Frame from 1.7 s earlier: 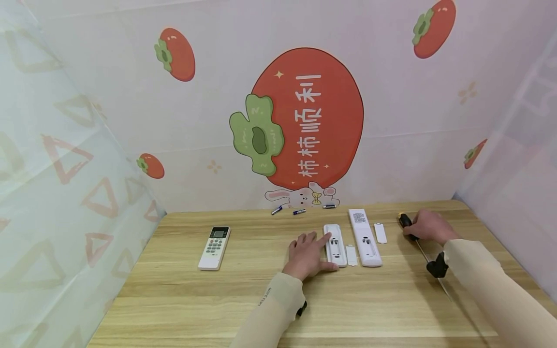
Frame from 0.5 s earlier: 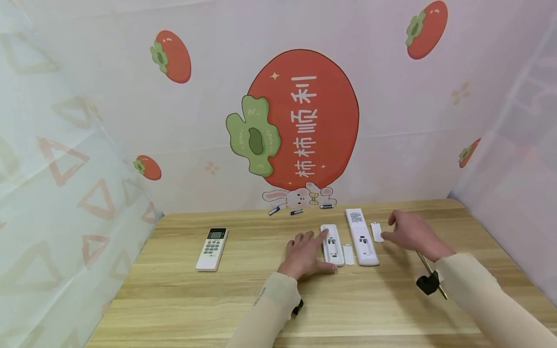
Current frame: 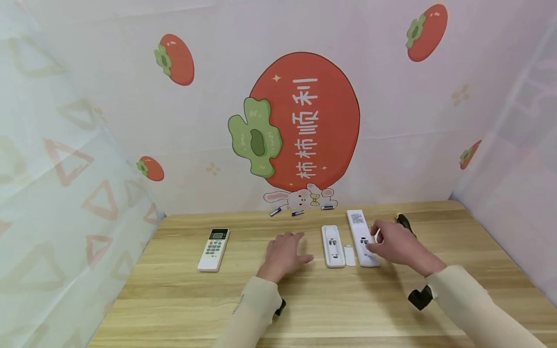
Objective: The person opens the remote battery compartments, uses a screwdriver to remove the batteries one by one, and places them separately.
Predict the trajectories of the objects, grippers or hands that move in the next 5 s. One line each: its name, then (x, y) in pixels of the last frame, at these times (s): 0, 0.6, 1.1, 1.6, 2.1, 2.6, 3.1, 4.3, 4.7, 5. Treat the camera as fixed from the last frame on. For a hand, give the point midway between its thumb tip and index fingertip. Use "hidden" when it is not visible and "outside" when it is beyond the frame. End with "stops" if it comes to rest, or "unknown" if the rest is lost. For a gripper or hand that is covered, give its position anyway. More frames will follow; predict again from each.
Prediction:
white remote with display and buttons: (214, 249) (214, 249) (214, 249) (215, 249) (217, 249) (233, 253) (254, 258) (293, 276) (300, 280) (303, 281)
left hand: (304, 247) (264, 242) (222, 237) (209, 252) (211, 256) (226, 260) (248, 262) (288, 281) (294, 285) (296, 287)
right hand: (367, 244) (348, 252) (338, 259) (335, 263) (337, 265) (337, 266) (336, 267) (334, 269) (331, 270) (324, 274)

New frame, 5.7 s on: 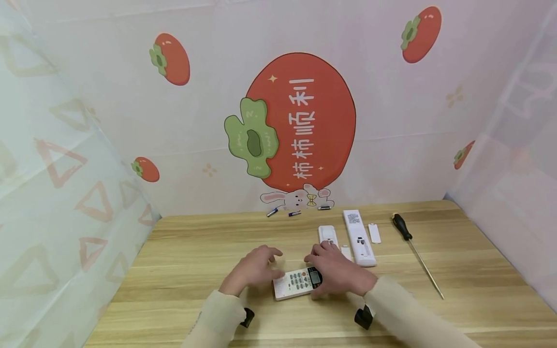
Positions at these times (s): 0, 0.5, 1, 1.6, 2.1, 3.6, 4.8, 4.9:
white remote with display and buttons: (298, 282) (297, 283) (296, 281) (295, 282) (297, 286) (296, 282) (293, 270) (293, 270)
left hand: (279, 268) (271, 262) (269, 260) (272, 261) (276, 264) (272, 256) stops
right hand: (304, 282) (302, 288) (305, 282) (303, 282) (302, 290) (295, 288) stops

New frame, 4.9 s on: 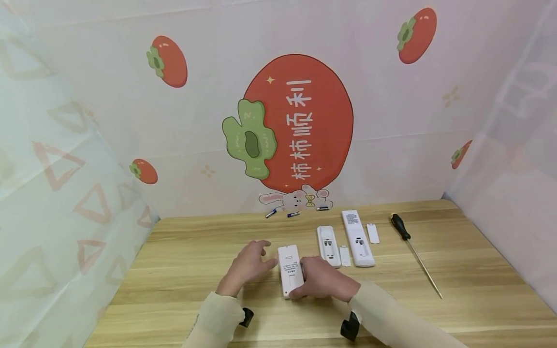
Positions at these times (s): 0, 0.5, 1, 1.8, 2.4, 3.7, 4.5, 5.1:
white remote with display and buttons: (292, 271) (291, 270) (291, 271) (286, 266) (286, 255) stops
left hand: (269, 254) (273, 258) (285, 268) (285, 270) (284, 257) stops
right hand: (290, 289) (301, 275) (328, 260) (339, 255) (338, 257) (318, 258) (295, 251) (290, 255)

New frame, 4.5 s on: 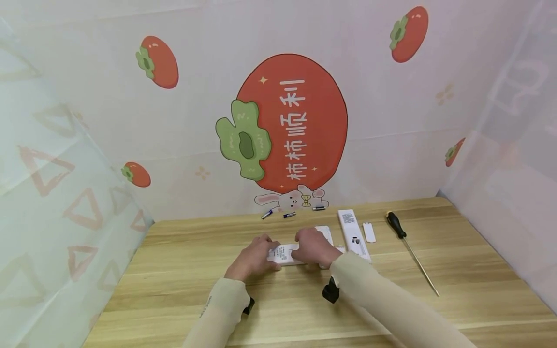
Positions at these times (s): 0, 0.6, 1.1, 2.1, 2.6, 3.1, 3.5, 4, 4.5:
right hand: (291, 252) (287, 256) (286, 255) (286, 252) (283, 250) (281, 251) (279, 255) (288, 294) (290, 297)

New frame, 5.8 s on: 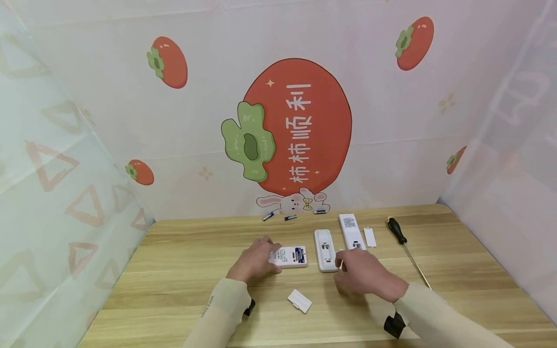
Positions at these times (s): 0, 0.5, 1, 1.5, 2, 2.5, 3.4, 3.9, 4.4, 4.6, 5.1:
long screwdriver with black and yellow handle: (408, 249) (408, 249) (408, 249) (408, 249) (408, 249) (408, 248) (407, 248) (406, 245) (388, 244) (384, 243) (368, 238)
right hand: (334, 276) (353, 254) (369, 237) (380, 230) (392, 227) (396, 233) (395, 235) (391, 229) (373, 221) (368, 219) (359, 210)

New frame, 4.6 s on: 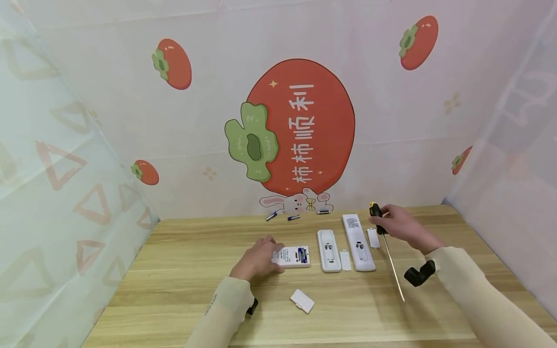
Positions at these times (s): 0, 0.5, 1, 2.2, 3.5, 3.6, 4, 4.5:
long screwdriver with black and yellow handle: (386, 244) (370, 238) (359, 231) (343, 213) (342, 210) (344, 208) (348, 209) (353, 207)
right hand: (371, 219) (362, 211) (360, 205) (355, 199) (356, 203) (358, 203) (363, 201) (368, 201)

